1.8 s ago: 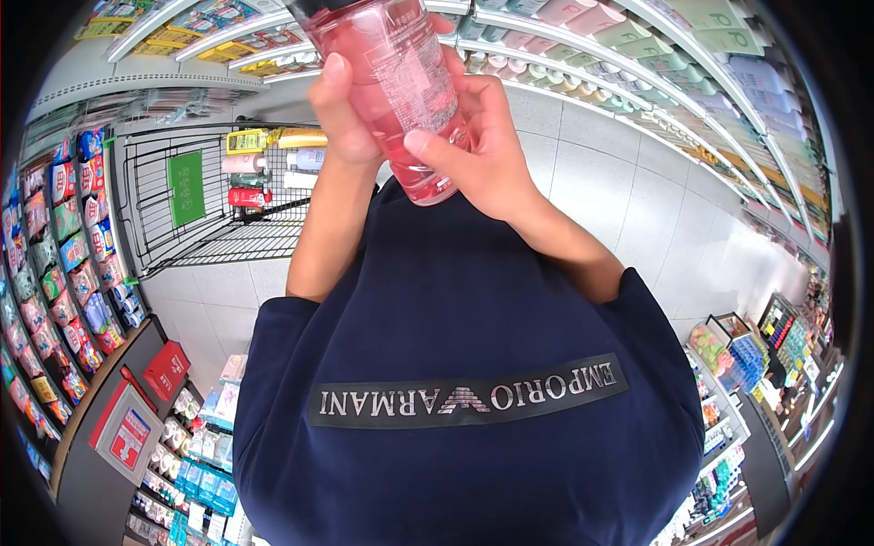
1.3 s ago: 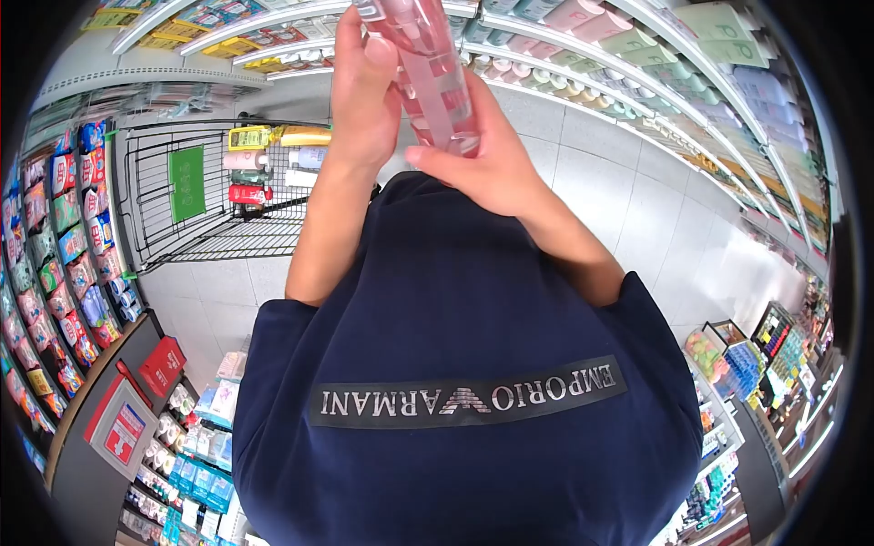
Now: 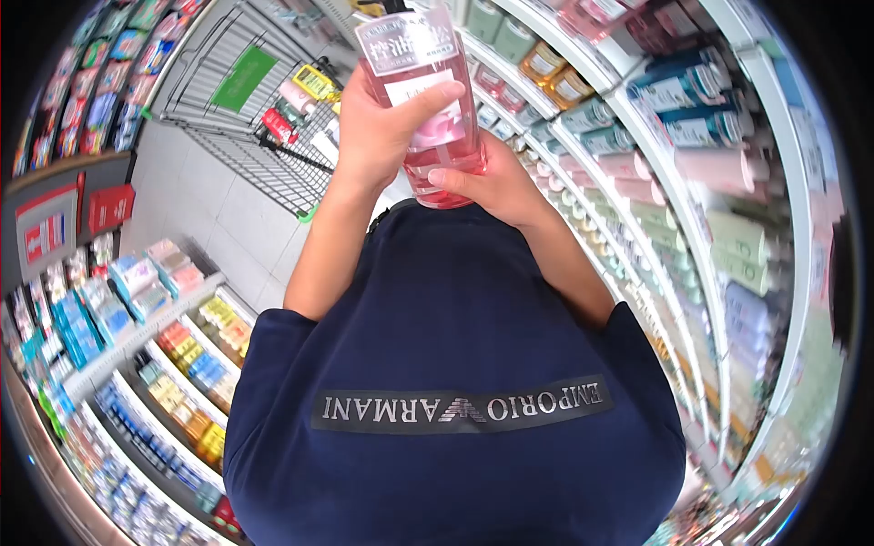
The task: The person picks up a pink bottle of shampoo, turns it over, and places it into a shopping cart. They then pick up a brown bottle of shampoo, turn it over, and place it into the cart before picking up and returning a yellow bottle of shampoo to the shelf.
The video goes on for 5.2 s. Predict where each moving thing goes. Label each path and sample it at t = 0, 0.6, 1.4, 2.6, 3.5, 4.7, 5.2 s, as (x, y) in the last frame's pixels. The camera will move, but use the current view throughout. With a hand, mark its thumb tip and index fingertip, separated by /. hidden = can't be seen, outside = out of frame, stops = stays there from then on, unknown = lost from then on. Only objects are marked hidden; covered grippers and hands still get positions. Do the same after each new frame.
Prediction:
pink shampoo bottle: (425, 106) (373, 117) (297, 155) (326, 169) stops
black wire shopping cart with green trim: (259, 109) (259, 109) (259, 109) (259, 109) (265, 108) (280, 112) (272, 115)
left hand: (454, 86)/(435, 60) (398, 124)/(355, 99) (301, 150)/(290, 165) (332, 168)/(324, 178) (369, 173)/(355, 169) (364, 179)/(355, 183) (369, 193)/(364, 199)
right hand: (435, 173)/(429, 132) (387, 162)/(382, 143) (349, 179)/(354, 178) (376, 175)/(381, 175) (454, 166)/(457, 164) (500, 263)/(503, 266) (464, 273)/(467, 276)

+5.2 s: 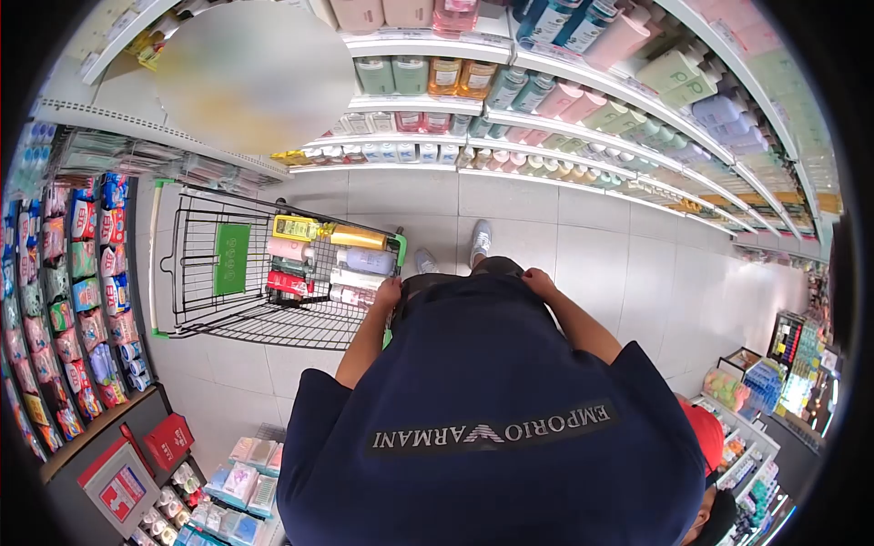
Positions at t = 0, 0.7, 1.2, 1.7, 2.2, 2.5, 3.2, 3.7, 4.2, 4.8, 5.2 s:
black wire shopping cart with green trim: (276, 269) (271, 267) (268, 259) (272, 261) (286, 261) (299, 264) (332, 265) (323, 265) (305, 266) (272, 268) (256, 272)
left hand: (399, 276)/(398, 284) (398, 273)/(397, 279) (394, 269)/(392, 277) (396, 269)/(397, 276) (396, 265)/(390, 277) (399, 267)/(387, 272) (423, 278)/(395, 269) (414, 297)/(406, 299) (408, 301)/(408, 299) (383, 293)/(374, 307) (363, 295)/(362, 298)
right hand: (520, 278)/(523, 277) (510, 270)/(513, 269) (505, 263)/(509, 263) (517, 275)/(518, 276) (536, 286)/(538, 286) (554, 287)/(555, 288) (582, 295)/(579, 296) (579, 289)/(577, 290) (555, 274)/(554, 276) (530, 264)/(530, 264) (513, 255)/(515, 255)

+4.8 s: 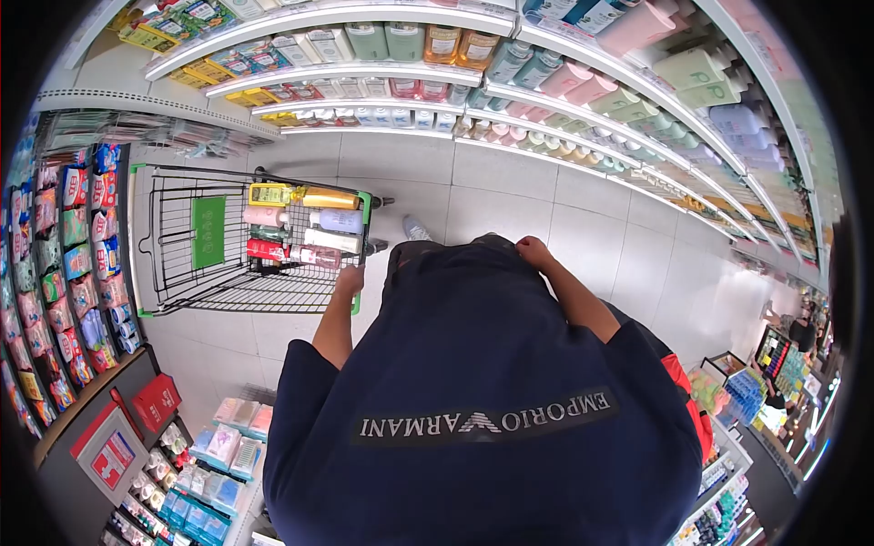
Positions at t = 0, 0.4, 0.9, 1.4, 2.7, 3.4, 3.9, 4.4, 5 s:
black wire shopping cart with green trim: (250, 239) (238, 242) (227, 240) (221, 237) (213, 235) stops
left hand: (364, 264)/(354, 277) (343, 265)/(342, 267) (323, 263)/(319, 269) (322, 256)/(312, 261) (428, 105)/(431, 104) (474, 69)/(463, 46) (479, 65)/(475, 56) (481, 62)/(480, 55) (480, 67)/(470, 52)
right hand: (516, 247)/(517, 246) (499, 235)/(501, 235) (486, 215)/(488, 217) (482, 154)/(481, 154) (480, 41)/(478, 52) (480, 54)/(489, 50) (475, 56)/(489, 58) (478, 62)/(487, 52) (478, 69)/(487, 49)

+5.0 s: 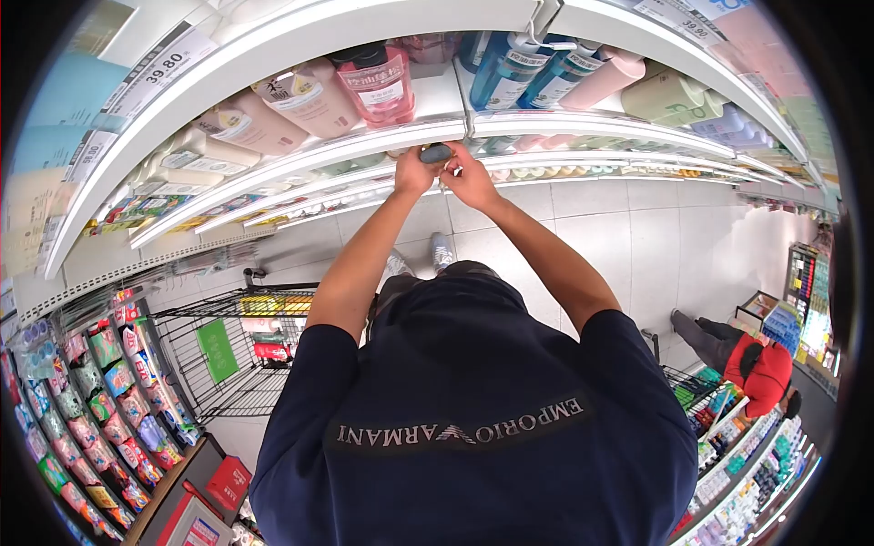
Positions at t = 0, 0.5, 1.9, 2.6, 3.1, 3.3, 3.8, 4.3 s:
amber shampoo bottle with black pump: (437, 158) (435, 165) (435, 252) (407, 323) (407, 379) (408, 390) (443, 382) (480, 376)
left hand: (444, 164)/(429, 147) (440, 190)/(432, 156) (363, 364)/(356, 355) (363, 402)/(361, 394) (361, 410)/(353, 405) (367, 417)/(362, 389) (443, 455)/(442, 417) (485, 453)/(486, 416)
right hand: (443, 175)/(445, 146) (453, 201)/(448, 172) (430, 300)/(423, 255) (391, 379)/(386, 344) (396, 433)/(388, 399) (405, 444)/(392, 408) (458, 437)/(442, 404) (502, 423)/(471, 391)

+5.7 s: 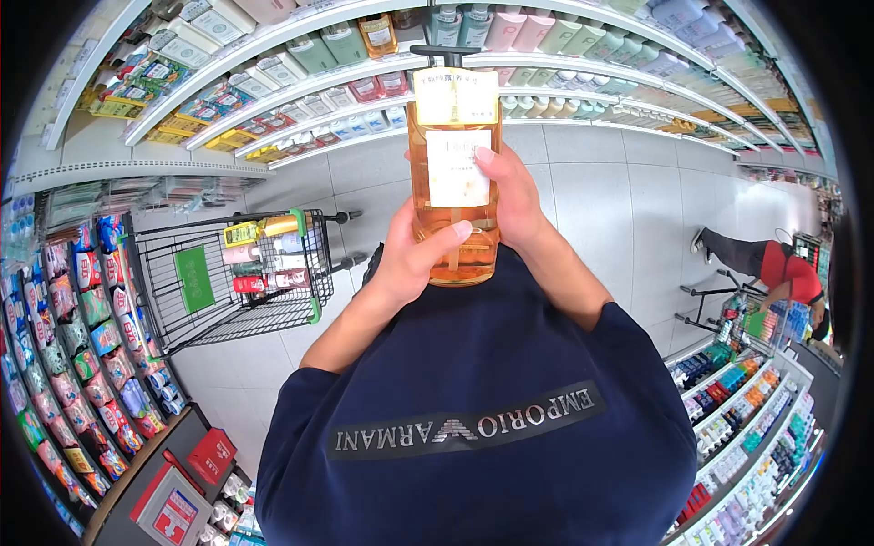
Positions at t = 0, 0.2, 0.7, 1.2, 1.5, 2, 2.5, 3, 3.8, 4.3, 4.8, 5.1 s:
amber shampoo bottle with black pump: (456, 175) (453, 174) (457, 215) (460, 183) (446, 192) (465, 209) (476, 207) (483, 195) (557, 178) (578, 175) (590, 169) (593, 168)
left hand: (463, 224)/(461, 187) (458, 225)/(468, 190) (394, 224)/(487, 259) (402, 208)/(466, 193) (389, 202)/(485, 205) (404, 233)/(511, 217) (431, 234)/(512, 212) (437, 221)/(515, 200) (522, 222)/(571, 191) (562, 217)/(589, 193) (580, 212)/(596, 187) (578, 208)/(599, 188)
right hand: (478, 147)/(442, 131) (484, 143)/(438, 135) (521, 190)/(411, 159) (448, 194)/(448, 137) (461, 172)/(441, 152) (513, 142)/(410, 143) (526, 153)/(419, 145) (529, 146)/(439, 99) (625, 140)/(533, 72) (609, 99)/(588, 85) (609, 89)/(592, 87) (618, 86)/(599, 86)

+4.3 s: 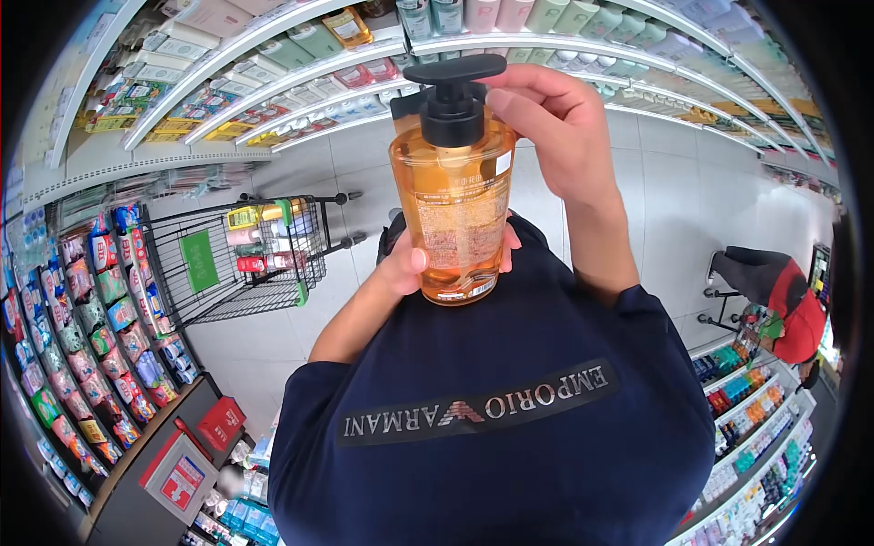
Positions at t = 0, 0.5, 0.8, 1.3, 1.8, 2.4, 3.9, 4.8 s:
amber shampoo bottle with black pump: (456, 199) (477, 190) (479, 188) (477, 189) (477, 181) (463, 189) (460, 183) (458, 183)
left hand: (417, 255)/(507, 207) (442, 249)/(519, 199) (442, 243)/(522, 201) (435, 244)/(519, 210) (432, 233)/(520, 208) (419, 234)/(516, 208) (418, 205)/(504, 188) (418, 201)/(493, 179)
right hand: (496, 98)/(473, 83) (500, 84)/(482, 84) (514, 77)/(491, 81) (508, 90)/(481, 83) (505, 74)/(486, 80) (513, 75)/(502, 100) (461, 183)/(438, 125) (458, 189)/(439, 121)

